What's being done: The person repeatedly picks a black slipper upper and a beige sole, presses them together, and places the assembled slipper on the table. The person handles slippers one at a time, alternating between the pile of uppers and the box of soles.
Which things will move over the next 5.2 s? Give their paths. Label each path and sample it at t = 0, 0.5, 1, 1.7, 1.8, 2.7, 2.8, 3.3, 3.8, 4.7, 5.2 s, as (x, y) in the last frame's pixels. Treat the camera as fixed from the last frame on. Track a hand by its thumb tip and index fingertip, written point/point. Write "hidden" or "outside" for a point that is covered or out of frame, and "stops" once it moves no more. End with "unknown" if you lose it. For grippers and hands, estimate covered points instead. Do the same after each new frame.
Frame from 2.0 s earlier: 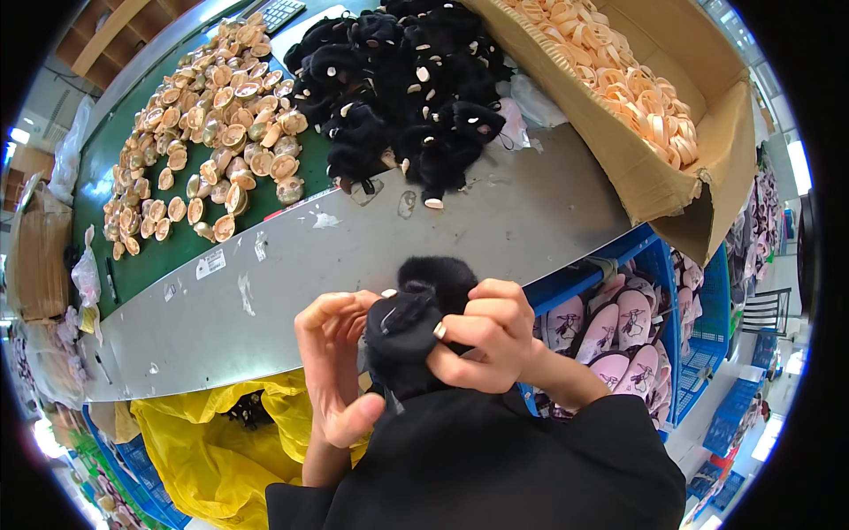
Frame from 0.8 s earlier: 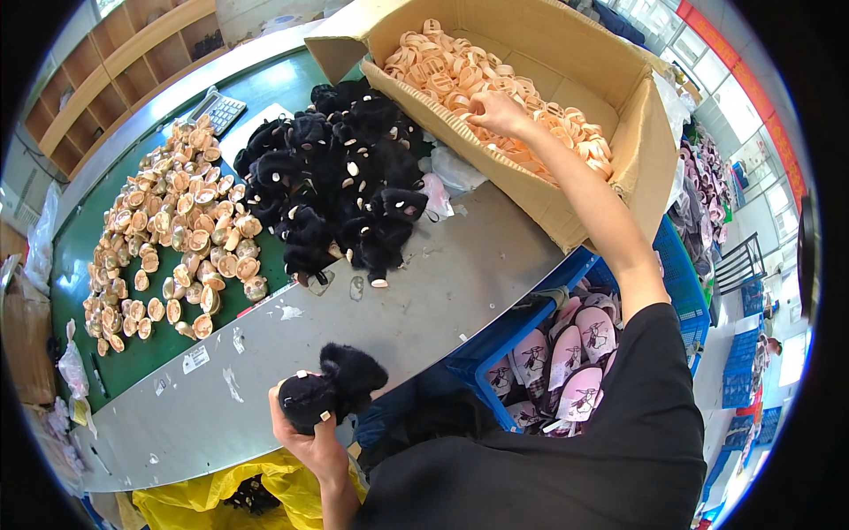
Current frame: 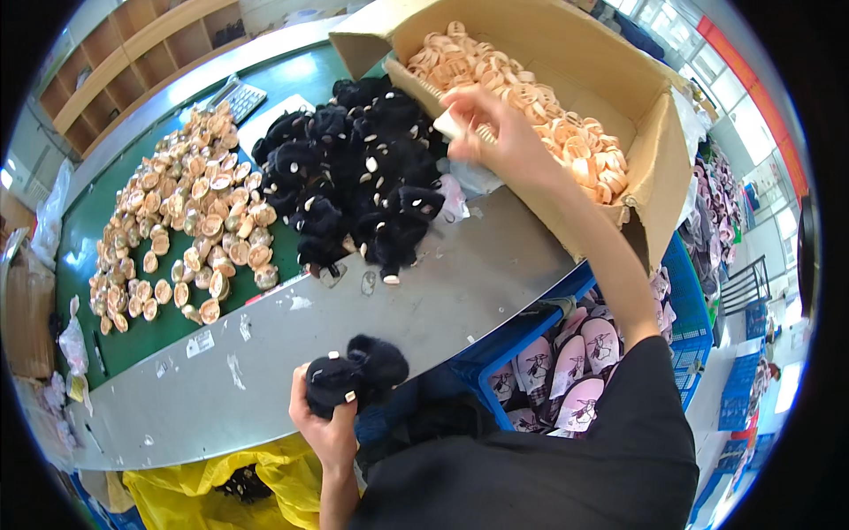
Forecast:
black plush toy with horns: (352, 375) (362, 397) (367, 405) (356, 388) (345, 389) (337, 391) (339, 392) (348, 366) (326, 397) hidden hidden
beige slotted plastic disc: (451, 126) (371, 390) (381, 392) hidden hidden (355, 382) (357, 378) (368, 380) hidden hidden hidden
left hand: (349, 389)/(332, 367) (389, 395)/(367, 369) (396, 410)/(383, 374) (392, 375)/(346, 357) (385, 372)/(342, 360) (315, 376)/(318, 375) (320, 378)/(322, 383) (357, 374)/(347, 380) (335, 411)/(329, 417) (203, 312)/(184, 300) (202, 320)/(192, 311)
right hand: (446, 154)/(450, 111) (381, 416)/(337, 381) (390, 422)/(347, 401) (351, 408)/(367, 373) (344, 398)/(358, 376) (339, 391)/(362, 359) (340, 384)/(365, 359) (361, 349)/(346, 343) (314, 341)/(311, 331) (399, 314)/(398, 321) (374, 316)/(373, 321)

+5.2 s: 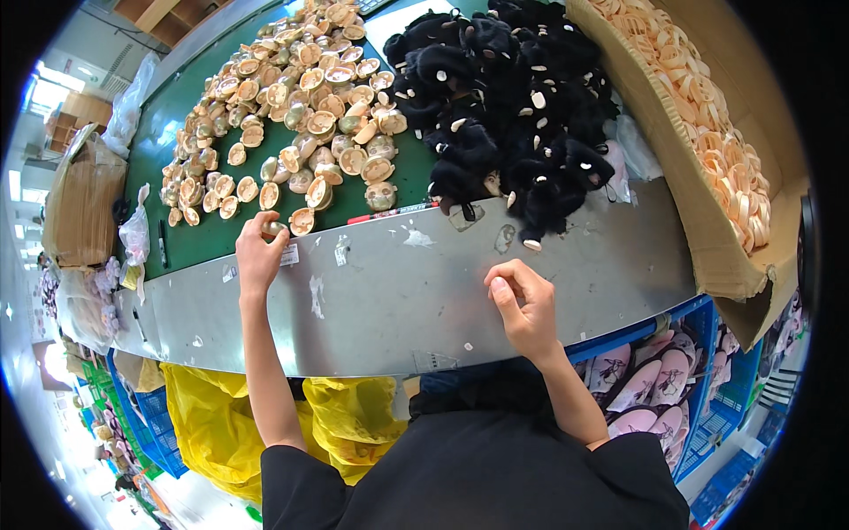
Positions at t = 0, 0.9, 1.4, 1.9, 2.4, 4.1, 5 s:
gold domed doll face shell: (275, 229) (544, 289) (571, 305) (592, 330) (549, 341) (517, 387) (541, 361)
black plush toy with horns: (463, 176) (463, 176) (449, 160) (494, 276) (440, 374) (437, 397) (435, 377)
left hand: (284, 228)/(274, 217) (466, 179)/(472, 150) (412, 189)/(462, 154) (472, 268)/(474, 241) (395, 353)/(413, 315) (363, 373)/(374, 320) (459, 383)/(436, 334)
right hand: (495, 280)/(492, 284) (527, 282)/(526, 270) (553, 299)/(543, 294) (551, 322)/(565, 269) (513, 321)/(509, 331) (452, 372)/(465, 376) (503, 355)/(515, 326)

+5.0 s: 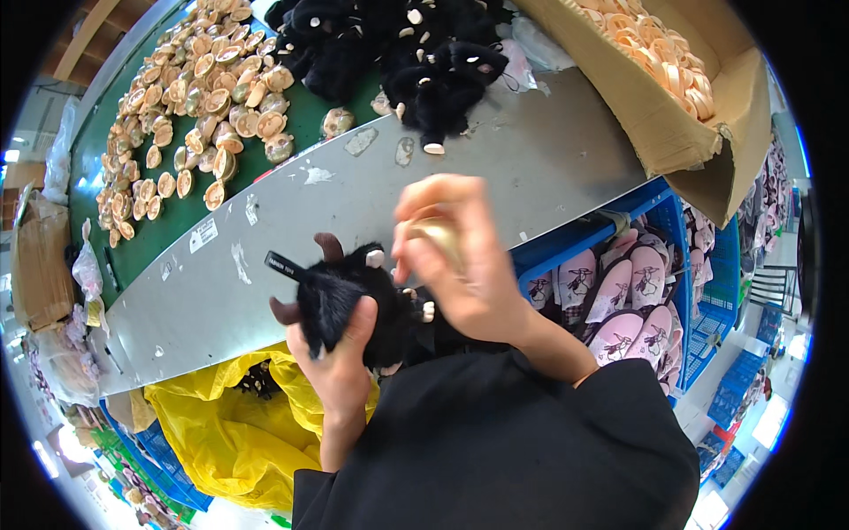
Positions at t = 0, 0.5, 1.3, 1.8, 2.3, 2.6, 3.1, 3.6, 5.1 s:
gold domed doll face shell: (435, 242) (425, 284) (392, 295) (433, 264) (423, 250) (433, 268) (425, 256) (353, 252) hidden
black plush toy with horns: (352, 307) (358, 310) (357, 297) (383, 305) (392, 298) (385, 285) (390, 279) (332, 277) (421, 278)
left hand: (375, 305)/(340, 260) (356, 306)/(349, 269) (363, 292)/(369, 278) (377, 299)/(371, 272) (397, 331)/(392, 265) (392, 287)/(389, 257) (396, 269)/(391, 261) (350, 279)/(338, 270) (427, 307)/(404, 281)
right hand: (404, 256)/(408, 221) (391, 288)/(384, 270) (366, 323)/(364, 258) (397, 299)/(410, 256) (391, 275)/(404, 250) (409, 281)/(418, 253) (389, 277)/(408, 223) (346, 248)/(344, 213) (400, 271)/(456, 268)

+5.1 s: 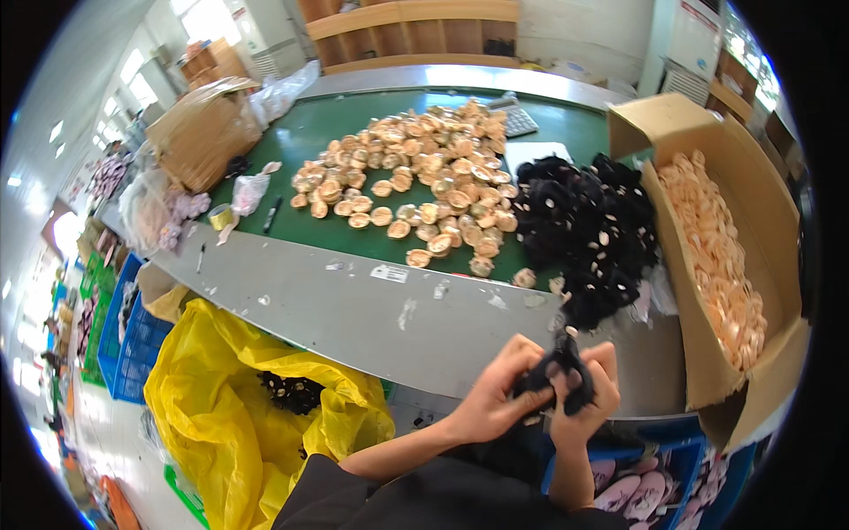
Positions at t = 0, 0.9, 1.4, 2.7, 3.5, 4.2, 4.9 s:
black plush toy with horns: (554, 379) (535, 373) (516, 367) (516, 366) (515, 385) (507, 353) (514, 363)
beige slotted plastic disc: hidden hidden hidden (709, 231) (544, 380) (523, 364) (527, 372)
left hand: (548, 395)/(545, 377) (528, 393)/(537, 343) (506, 364)/(506, 346) (511, 374)/(510, 348) (536, 396)/(533, 371) (495, 353)/(493, 348) (510, 376)/(500, 378)
right hand: (553, 367)/(568, 386) (568, 389)/(565, 380) (700, 276)/(705, 273) (702, 237)/(704, 238) (543, 381)/(555, 361) (521, 348)/(535, 353) (520, 366)/(532, 380)

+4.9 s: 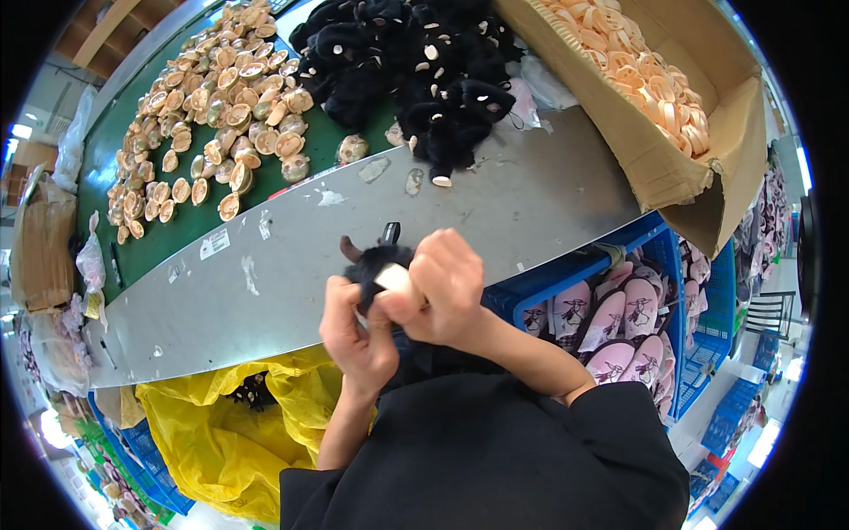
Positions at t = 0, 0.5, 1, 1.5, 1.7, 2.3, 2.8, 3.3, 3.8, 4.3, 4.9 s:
black plush toy with horns: (378, 276) (372, 276) (221, 432) hidden hidden hidden hidden hidden hidden hidden hidden
gold domed doll face shell: (352, 148) (352, 148) (357, 139) (363, 129) (449, 149) (518, 246) (472, 243) (477, 267) (471, 273) (479, 283) (476, 273)
black plush toy with horns: (354, 98) (354, 98) (354, 98) (354, 98) (354, 98) (375, 87) (418, 267) (426, 309) (413, 326) stops
left hand: (385, 292)/(376, 299) (380, 295)/(373, 305) (212, 447)/(217, 446) (224, 320)/(216, 309) (319, 174)/(319, 156) (360, 111)/(351, 98) (407, 300)/(383, 246) (400, 333)/(392, 266) (399, 326)/(388, 278) (354, 335)/(372, 291) (363, 331)/(385, 295)
right hand: (382, 284)/(414, 287) (383, 246)/(380, 227) (344, 153)/(369, 138) (365, 129)/(367, 107) (443, 147)/(428, 124) (502, 235)/(488, 238) (424, 255)/(435, 246) (434, 263)/(433, 283) (425, 279)/(436, 286) (439, 281)/(448, 290) (439, 269)/(449, 281)

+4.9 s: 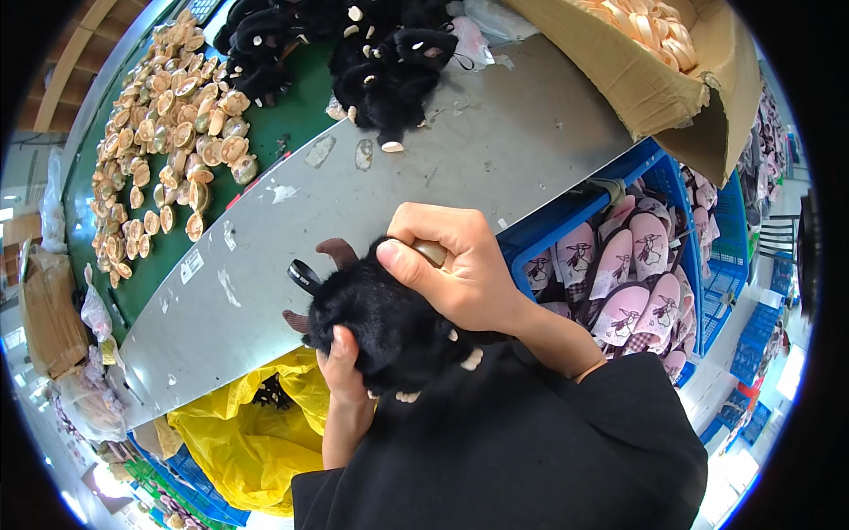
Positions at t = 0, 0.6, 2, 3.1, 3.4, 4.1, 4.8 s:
gold domed doll face shell: (428, 253) (416, 272) (436, 296) (428, 282) (417, 287) (425, 301) (397, 297)
black plush toy with horns: (382, 325) (374, 320) (366, 326) (387, 349) (369, 338) (360, 334) (360, 318)
left hand: (331, 332)/(355, 284) (407, 347)/(366, 273) (304, 317)/(328, 275) (357, 356)/(361, 295) (392, 352)/(353, 273) (357, 321)/(349, 290) (366, 317)/(356, 293)
right hand: (386, 255)/(405, 265) (377, 266)/(388, 264) (410, 298)/(383, 285) (381, 291)/(386, 282) (379, 287)/(386, 268) (400, 308)/(380, 272) (363, 305)/(379, 255)

